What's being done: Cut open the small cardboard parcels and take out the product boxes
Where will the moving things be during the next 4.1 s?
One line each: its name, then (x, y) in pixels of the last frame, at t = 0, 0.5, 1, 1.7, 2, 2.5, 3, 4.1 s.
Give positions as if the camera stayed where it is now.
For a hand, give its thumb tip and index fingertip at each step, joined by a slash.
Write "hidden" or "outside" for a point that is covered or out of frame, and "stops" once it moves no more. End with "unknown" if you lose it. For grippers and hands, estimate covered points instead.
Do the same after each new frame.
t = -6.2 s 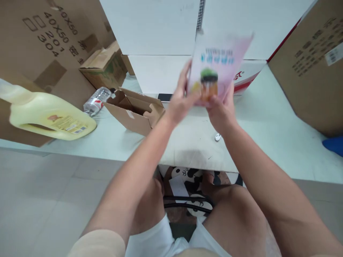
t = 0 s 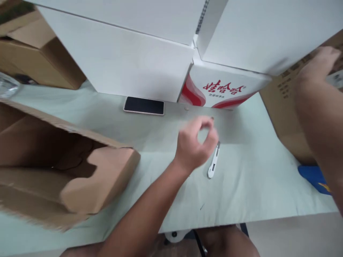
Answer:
large plain white box: hidden (253, 45) (258, 46) (269, 26) stops

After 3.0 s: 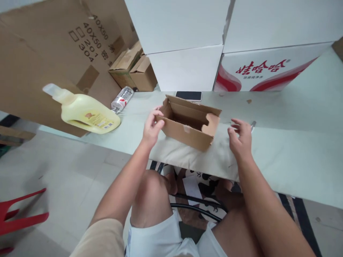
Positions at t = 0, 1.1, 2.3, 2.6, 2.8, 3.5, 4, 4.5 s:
taped brown cardboard parcel: (144, 74) (144, 74) (138, 84) (139, 78) (141, 77) (155, 106) (190, 123) (189, 124)
large white box with pen marking: (180, 24) (180, 24) (180, 24) (180, 24) (180, 24) (180, 24) (180, 24) (172, 7)

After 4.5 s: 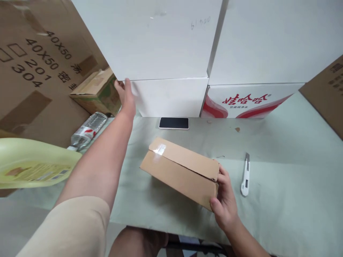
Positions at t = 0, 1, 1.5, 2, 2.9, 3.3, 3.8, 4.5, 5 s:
taped brown cardboard parcel: (181, 173) (178, 168) (176, 169) (185, 176) (243, 241) outside outside outside outside
white utility knife: (245, 176) (245, 176) (245, 176) (245, 176) (234, 162) outside outside outside outside
large white box with pen marking: (153, 39) (157, 50) (157, 47) (166, 72) stops
right hand: (208, 197)/(207, 177) (210, 198)/(206, 174) (207, 198)/(204, 175) (204, 191)/(205, 174) (242, 180)/(240, 167) outside (223, 243)/(212, 238) (225, 242)/(213, 245) (232, 245)/(218, 249)

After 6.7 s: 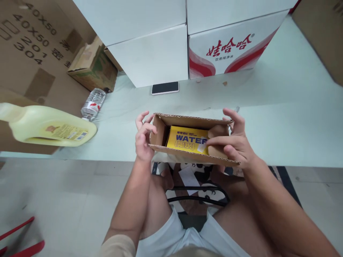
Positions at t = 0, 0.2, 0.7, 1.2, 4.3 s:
taped brown cardboard parcel: (190, 138) (195, 139) (192, 142) (188, 139) (124, 106)
yellow WATER product box: (188, 140) (188, 140) (199, 142) (201, 142) (237, 210)
left hand: (143, 134)/(154, 136) (136, 136)/(142, 125) (192, 127)/(177, 127) (197, 130)/(189, 135) (198, 197)/(234, 153)
right hand: (222, 146)/(208, 143) (253, 151)/(227, 145) (243, 173)/(224, 152) (221, 173)/(217, 151) unknown

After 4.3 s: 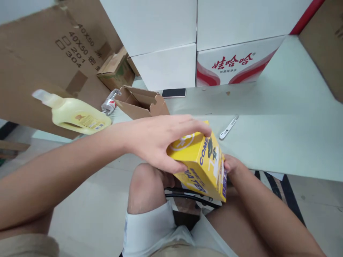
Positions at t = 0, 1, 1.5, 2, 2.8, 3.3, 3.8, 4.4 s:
taped brown cardboard parcel: (142, 104) (142, 104) (142, 104) (142, 104) (142, 104) (142, 105) (179, 97) (179, 97)
yellow WATER product box: (201, 164) (194, 59) (257, 96) (255, 83) (253, 67) stops
left hand: (183, 167)/(212, 139) (165, 66)/(203, 76) (194, 136)/(197, 132) (204, 135)/(199, 139) (200, 134)/(196, 143) (190, 136)/(181, 141) (191, 139)/(185, 146) (195, 141)/(190, 148)

